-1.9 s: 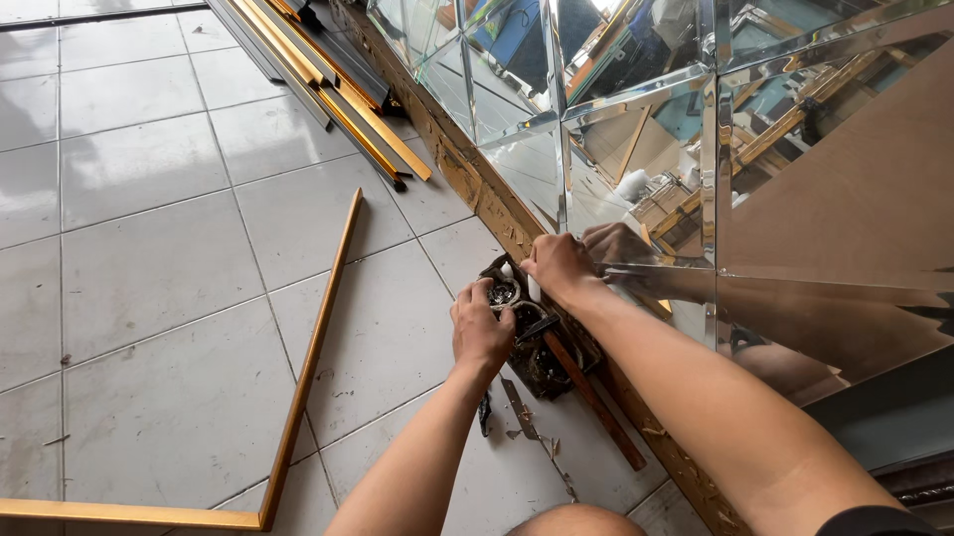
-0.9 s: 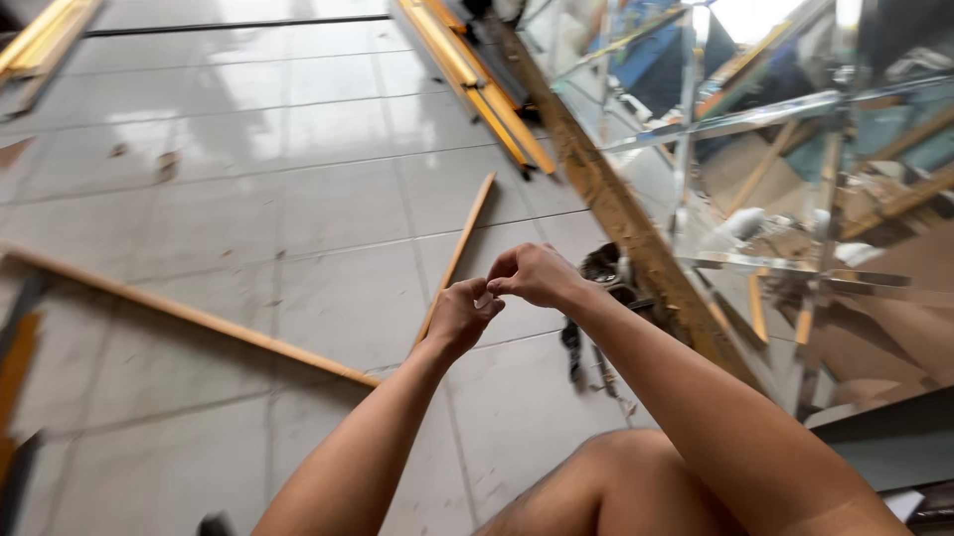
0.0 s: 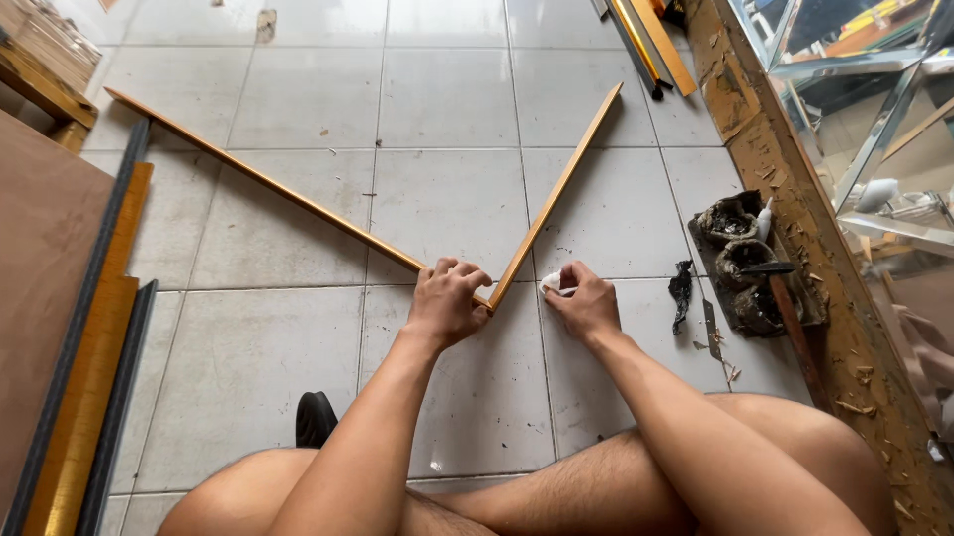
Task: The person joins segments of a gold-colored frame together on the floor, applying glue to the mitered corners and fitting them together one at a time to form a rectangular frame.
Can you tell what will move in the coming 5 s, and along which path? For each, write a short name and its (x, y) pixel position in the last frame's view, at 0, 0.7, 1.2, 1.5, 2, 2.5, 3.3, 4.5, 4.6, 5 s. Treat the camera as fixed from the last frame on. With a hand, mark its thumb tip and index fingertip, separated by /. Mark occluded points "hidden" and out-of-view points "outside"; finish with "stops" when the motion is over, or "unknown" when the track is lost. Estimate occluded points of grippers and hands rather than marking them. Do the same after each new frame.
small white glue bottle: (555, 283) (549, 280) (549, 280) (549, 280) (549, 280) (549, 280) (553, 285) (511, 331) stops
left hand: (481, 310)/(487, 287) (480, 311)/(482, 301) (478, 303)/(482, 298) (478, 304)/(479, 301) (483, 305)/(488, 287) (479, 301)/(508, 295) (485, 296)/(503, 308) stops
right hand: (546, 291)/(559, 284) (508, 289)/(504, 315) (501, 284)/(500, 315) (499, 286)/(499, 316) (497, 285)/(497, 316) (496, 298)/(498, 328) (542, 291)/(542, 281) (507, 344)/(523, 349) stops

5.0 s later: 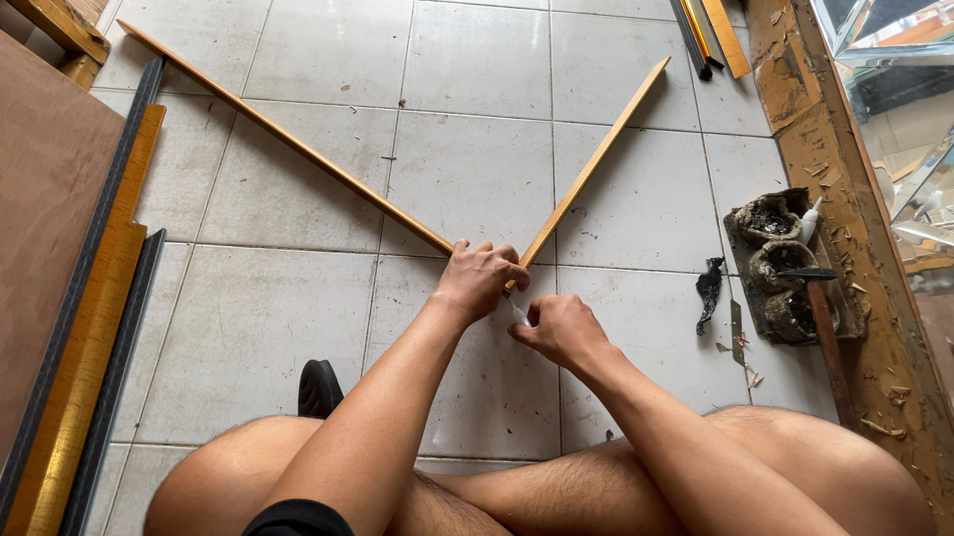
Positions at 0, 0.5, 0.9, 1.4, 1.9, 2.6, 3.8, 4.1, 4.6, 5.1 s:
small white glue bottle: (523, 316) (521, 311) (520, 309) (521, 308) (520, 308) (520, 307) (582, 272) stops
left hand: (499, 282)/(518, 295) (501, 283)/(518, 295) (501, 283)/(518, 295) (500, 283)/(518, 295) (501, 283)/(518, 294) (501, 283)/(519, 294) (503, 284)/(519, 294) (502, 284)/(517, 293) (502, 285)/(518, 292) (491, 295)/(521, 251)
right hand: (518, 328)/(535, 334) (518, 323)/(535, 327) (518, 322)/(536, 326) (520, 322)/(535, 325) (521, 321)/(534, 323) (522, 322)/(534, 322) (573, 283)/(581, 262) (557, 314)/(578, 292) (530, 319)/(531, 307) (530, 276)/(521, 299)

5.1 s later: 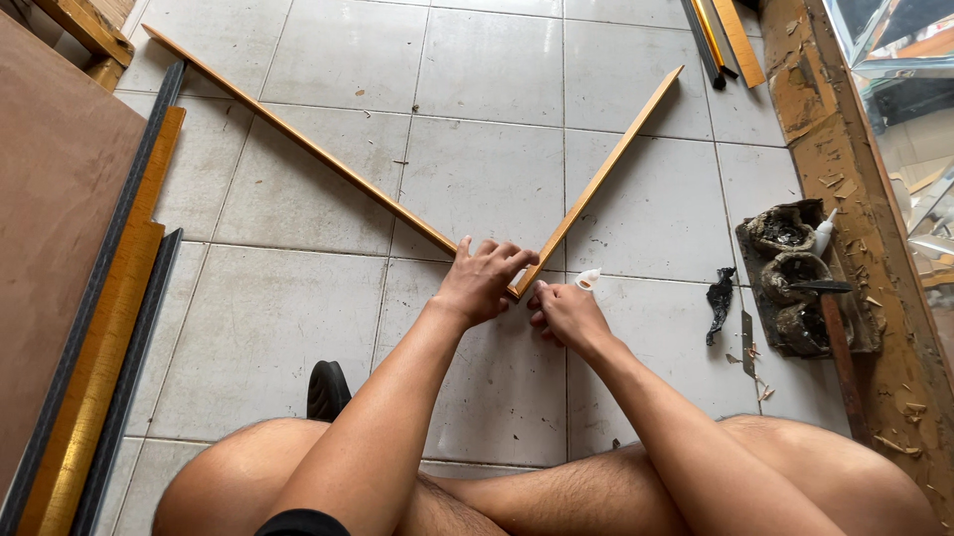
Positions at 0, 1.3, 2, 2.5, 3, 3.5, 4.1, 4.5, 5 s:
small white glue bottle: (586, 281) (586, 281) (586, 281) (586, 281) (561, 305) (537, 322) stops
left hand: (501, 302)/(532, 259) (508, 293)/(511, 287) (505, 291)/(533, 281) (514, 293)/(522, 303) stops
right hand: (540, 284)/(531, 307) (527, 276)/(520, 310) (533, 291)/(523, 324) (578, 329)/(581, 305) (549, 313)/(555, 316) (536, 335)/(540, 337) (532, 332)/(535, 343) stops

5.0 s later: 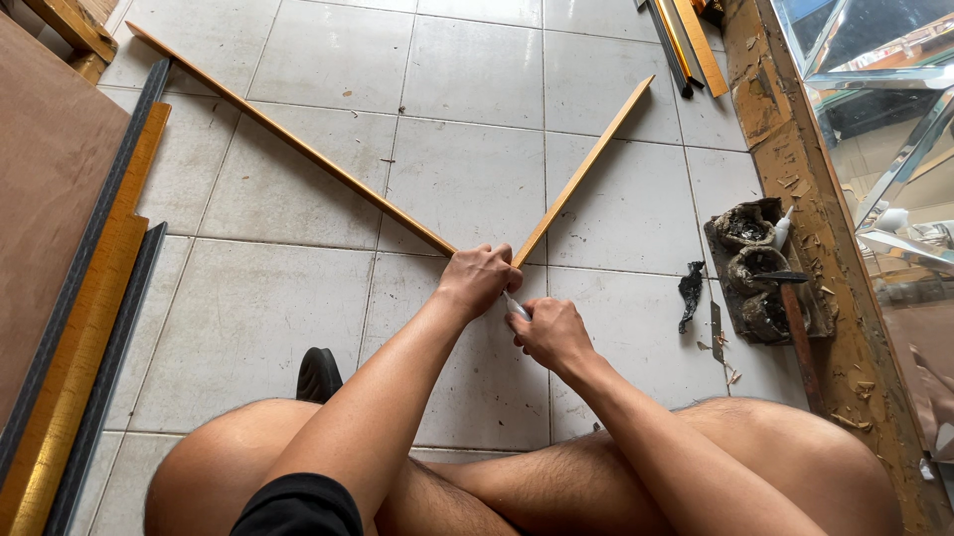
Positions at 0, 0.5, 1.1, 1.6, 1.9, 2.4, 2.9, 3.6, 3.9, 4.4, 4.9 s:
small white glue bottle: (519, 311) (518, 311) (518, 310) (518, 310) (543, 306) (588, 268) stops
left hand: (500, 283)/(506, 296) (499, 282)/(507, 296) (498, 282)/(507, 296) (499, 283)/(506, 296) (499, 285)/(507, 296) (499, 284)/(508, 296) (500, 285)/(507, 296) (496, 284)/(510, 284) (470, 245)/(453, 218) (462, 254)/(416, 237) (481, 265)/(437, 227)
right hand: (512, 317)/(515, 329) (513, 317)/(515, 331) (515, 319)/(515, 334) (514, 318)/(515, 335) (543, 316)/(542, 312) (582, 277)/(583, 261) (574, 289)/(591, 259) (527, 280)/(531, 285) (519, 261)/(534, 261) (511, 265)/(500, 262) (510, 265)/(501, 264)

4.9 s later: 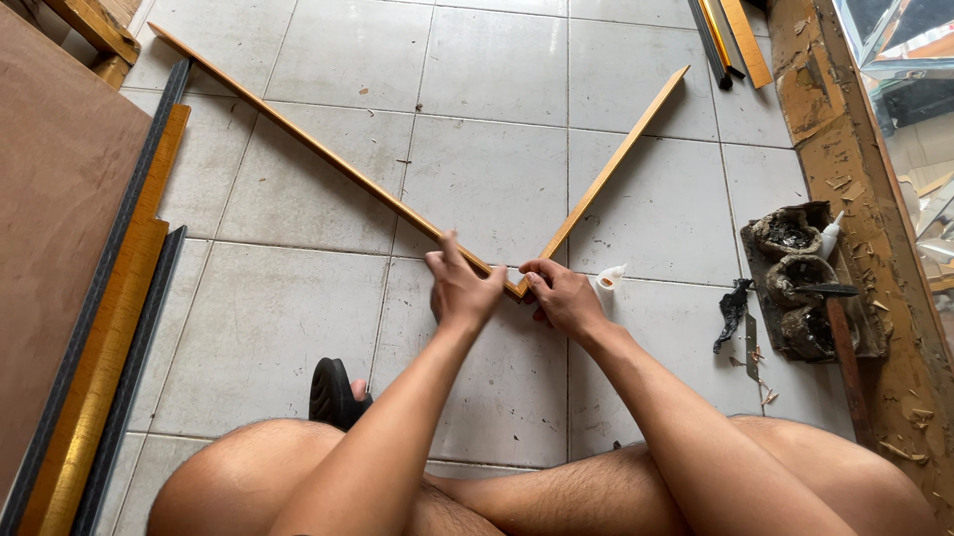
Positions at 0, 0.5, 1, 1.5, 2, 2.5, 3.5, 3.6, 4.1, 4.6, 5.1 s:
L-shaped gold frame section: (380, 194) (380, 193) (381, 193) (422, 184) (438, 176) (435, 175) (432, 171) (429, 163) (424, 151) (427, 148) (435, 160)
left hand: (501, 274)/(455, 234) (529, 306)/(459, 247) (529, 306)/(461, 248) (522, 307)/(474, 238) (531, 320)/(486, 234) (504, 257)/(498, 247) (495, 263)/(498, 243) (492, 266)/(495, 236) (533, 276)/(540, 243) (563, 245)/(561, 219) (582, 233)/(577, 219)
right hand: (531, 275)/(521, 272) (528, 275)/(517, 268) (532, 274)/(522, 267) (539, 276)/(529, 271) (536, 274)/(527, 272) (549, 269)/(556, 247) (552, 265)/(549, 256) (549, 265)/(544, 246) (553, 263)/(563, 250) (568, 246)/(574, 243) (618, 220)/(571, 224)

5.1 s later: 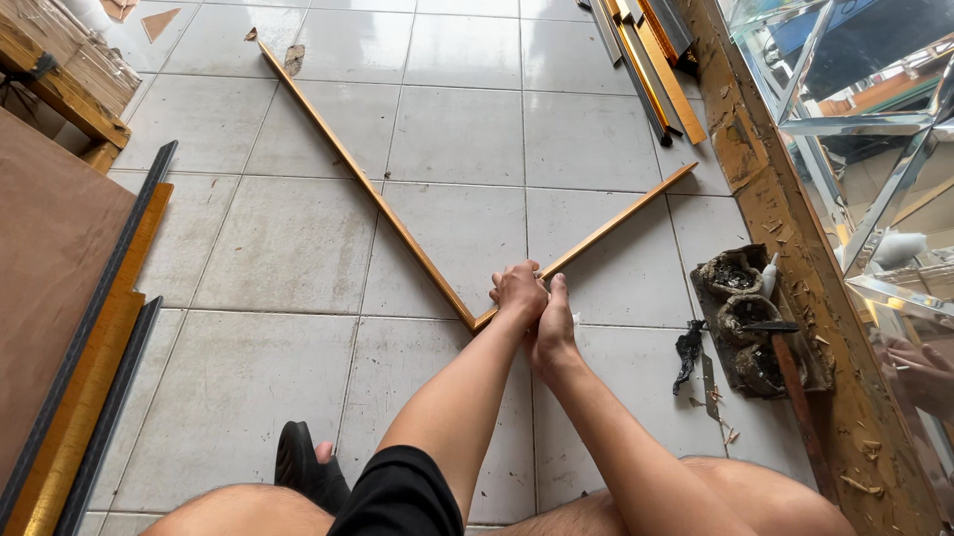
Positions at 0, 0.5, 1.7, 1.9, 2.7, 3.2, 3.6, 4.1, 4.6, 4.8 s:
L-shaped gold frame section: (396, 223) (390, 218) (342, 237) (367, 280) (456, 253) (511, 229) (510, 224) (507, 231) stops
left hand: (541, 281)/(537, 268) (538, 274)/(537, 255) (443, 298)/(427, 292) (406, 325)/(389, 323) (430, 338)/(409, 344) (433, 327)/(423, 332) (429, 337)/(386, 342) (449, 333)/(432, 303) (487, 393)/(495, 348) (488, 392)/(497, 348)
right hand: (560, 271)/(522, 276) (564, 272)/(529, 278) (429, 289)/(431, 287) (402, 311)/(413, 291) (478, 314)/(484, 302) (505, 316)/(521, 301) (498, 311)/(525, 292) (526, 280)/(540, 273) (553, 318)/(561, 303) (537, 323)/(538, 322)

